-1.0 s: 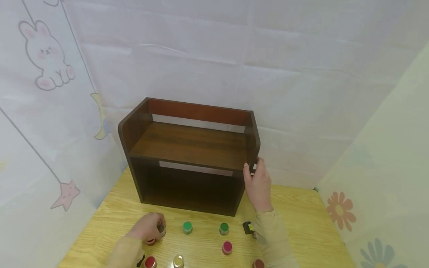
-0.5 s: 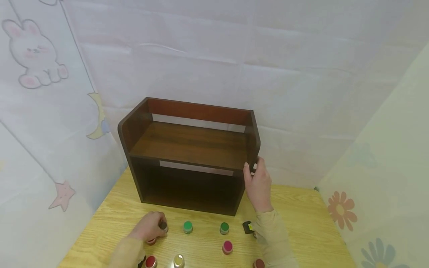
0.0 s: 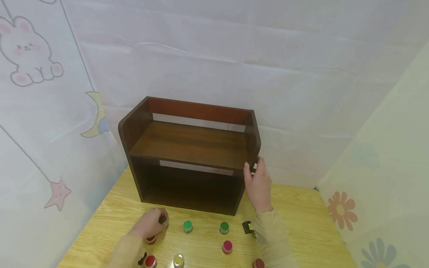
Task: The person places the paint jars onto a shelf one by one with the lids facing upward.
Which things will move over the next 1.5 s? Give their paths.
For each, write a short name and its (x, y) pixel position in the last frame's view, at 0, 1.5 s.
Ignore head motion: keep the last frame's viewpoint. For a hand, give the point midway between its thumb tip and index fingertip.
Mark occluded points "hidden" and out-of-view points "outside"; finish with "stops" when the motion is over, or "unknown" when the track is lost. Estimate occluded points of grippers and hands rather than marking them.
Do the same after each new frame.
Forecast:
brown-lidded paint jar: (164, 220) (169, 196)
left hand: (169, 224) (176, 198)

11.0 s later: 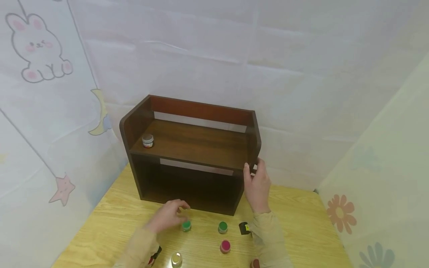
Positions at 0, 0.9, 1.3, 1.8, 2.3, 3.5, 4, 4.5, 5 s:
light green-lidded paint jar: (186, 226) (186, 225) (187, 226) (187, 226) (191, 218) (189, 198) (186, 194) (186, 188) (184, 181)
left hand: (193, 216) (193, 228) (191, 229) (192, 229) (198, 222) (196, 200) (195, 196) (194, 190) (192, 184)

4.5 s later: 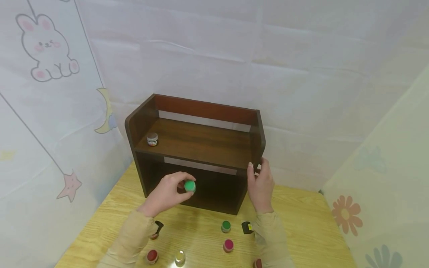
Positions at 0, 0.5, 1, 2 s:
light green-lidded paint jar: (190, 187) (188, 179) (187, 176) (181, 160)
left hand: (198, 189) (196, 182) (195, 178) (187, 163)

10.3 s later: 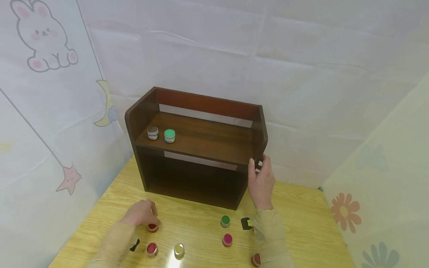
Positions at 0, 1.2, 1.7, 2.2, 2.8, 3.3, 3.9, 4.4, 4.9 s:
dark red-lidded paint jar: (153, 226) hidden hidden (158, 215) (164, 207) (168, 203) (170, 198) (173, 191) (177, 182)
left hand: (160, 222) (160, 228) (160, 224) (164, 220) (172, 209) (175, 206) (179, 201) (184, 194) (187, 186)

